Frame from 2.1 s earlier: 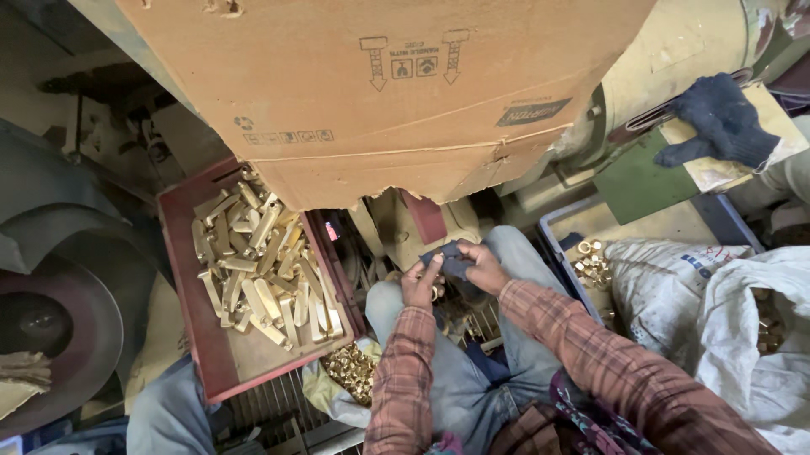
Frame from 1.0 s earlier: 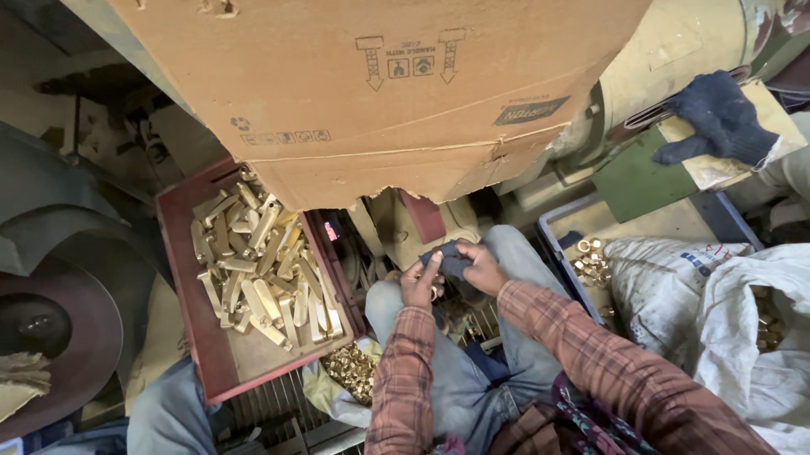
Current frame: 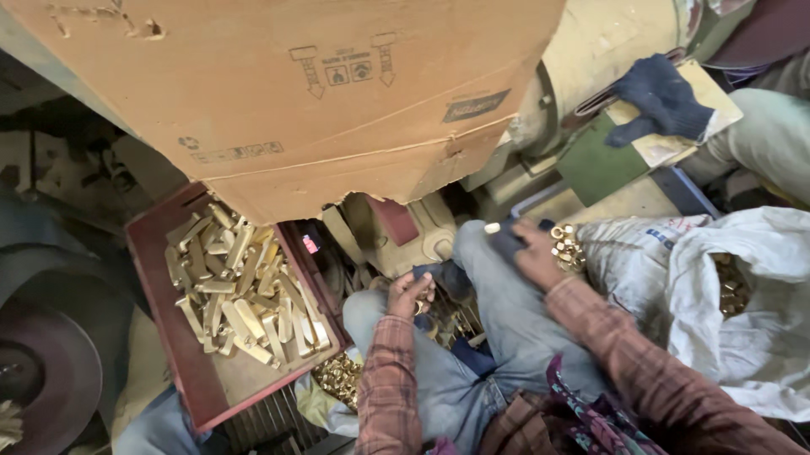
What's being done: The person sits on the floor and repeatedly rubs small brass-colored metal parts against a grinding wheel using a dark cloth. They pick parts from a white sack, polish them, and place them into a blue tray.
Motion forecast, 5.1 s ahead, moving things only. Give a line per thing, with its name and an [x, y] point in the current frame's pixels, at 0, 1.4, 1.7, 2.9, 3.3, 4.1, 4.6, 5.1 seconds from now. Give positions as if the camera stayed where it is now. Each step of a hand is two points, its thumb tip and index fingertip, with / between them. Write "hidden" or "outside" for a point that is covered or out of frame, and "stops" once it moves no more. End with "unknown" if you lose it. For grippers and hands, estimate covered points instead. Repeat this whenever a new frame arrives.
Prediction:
dark blue cloth: [506, 240] [433, 320] [423, 327] [430, 260] stops
handful of brass nuts: [421, 303] [423, 299] [422, 296] [418, 285] [418, 284] [416, 289] [417, 282] [414, 291]
left hand: [428, 276]/[429, 280] [401, 263]/[439, 277] [412, 274]/[438, 280] [415, 261]/[415, 254] [413, 256]/[416, 253] [413, 260]/[416, 258] [411, 256]/[415, 253] [414, 262]/[413, 256]
right hand: [516, 253]/[506, 235] [448, 326]/[431, 312] [431, 329]/[422, 313] [439, 269]/[420, 260] [435, 266]/[419, 256] [437, 270]/[417, 259] [433, 263]/[416, 253] [434, 267]/[418, 260]

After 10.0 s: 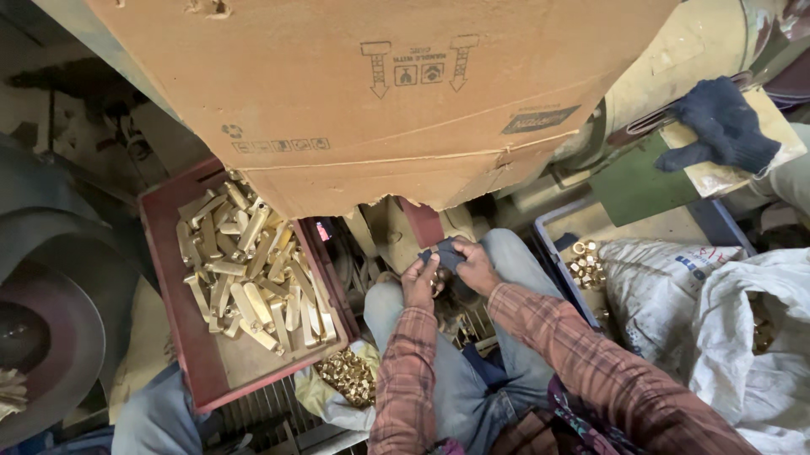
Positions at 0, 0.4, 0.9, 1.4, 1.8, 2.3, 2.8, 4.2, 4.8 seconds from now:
dark blue cloth: [449, 254] [463, 261] [468, 273] [473, 286] [459, 316] [469, 319] [472, 309] [452, 253] [453, 257]
handful of brass nuts: [437, 283] [440, 288] [441, 294] [446, 300] [447, 294] [443, 302] [434, 294] [440, 278] [441, 276]
brass hex nut: hidden hidden hidden hidden hidden hidden [457, 299] [438, 247] [438, 250]
left hand: [435, 256]/[439, 258] [442, 265]/[444, 263] [443, 269]/[447, 274] [438, 257]/[467, 276] [453, 273]/[459, 274] [435, 285]/[437, 275] [424, 275]/[429, 270] [439, 253]/[443, 249] [440, 256]/[443, 253]
right hand: [458, 266]/[439, 252] [468, 265]/[455, 253] [594, 273]/[596, 265] [486, 304]/[472, 291] [470, 326]/[460, 310] [463, 322]/[458, 312] [463, 316]/[463, 303] [463, 265]/[450, 255] [462, 268]/[445, 257]

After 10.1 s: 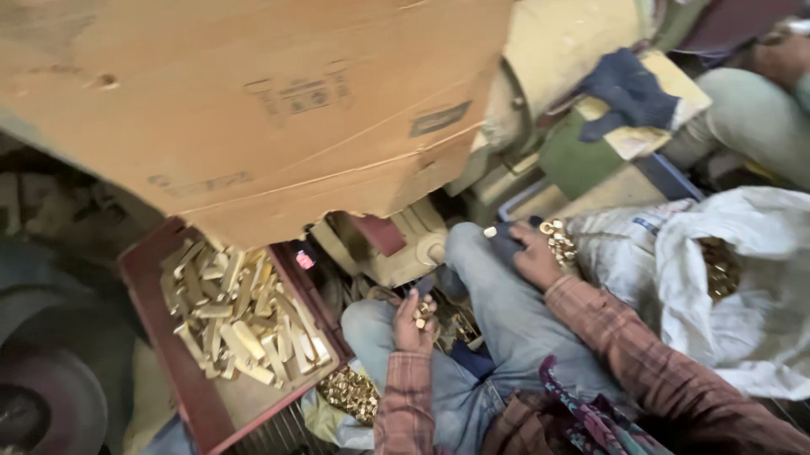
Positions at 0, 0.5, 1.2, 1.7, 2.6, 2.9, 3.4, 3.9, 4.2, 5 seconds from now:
dark blue cloth: [506, 244] [532, 244] [433, 333] [438, 315] [416, 264] [416, 263] [415, 261] [421, 268] [415, 258] [423, 265]
handful of brass nuts: [424, 311] [429, 310] [420, 309] [417, 311] [408, 292] [410, 288] [409, 287] [411, 297] [409, 284] [413, 289]
brass hex nut: hidden hidden hidden [419, 312] [401, 263] [400, 261] [401, 259] [405, 266] [401, 256] [407, 263]
left hand: [412, 293]/[419, 296] [413, 294]/[432, 290] [404, 301]/[410, 296] [407, 295]/[411, 289] [406, 272]/[407, 267] stops
right hand: [516, 257]/[505, 241] [540, 258]/[533, 239] [448, 338]/[431, 321] [440, 326]/[428, 312] [431, 270]/[416, 263] [427, 268]/[412, 261] [427, 268]/[412, 260] [428, 274]/[419, 267] [425, 266]/[411, 259] [426, 273]/[414, 266]

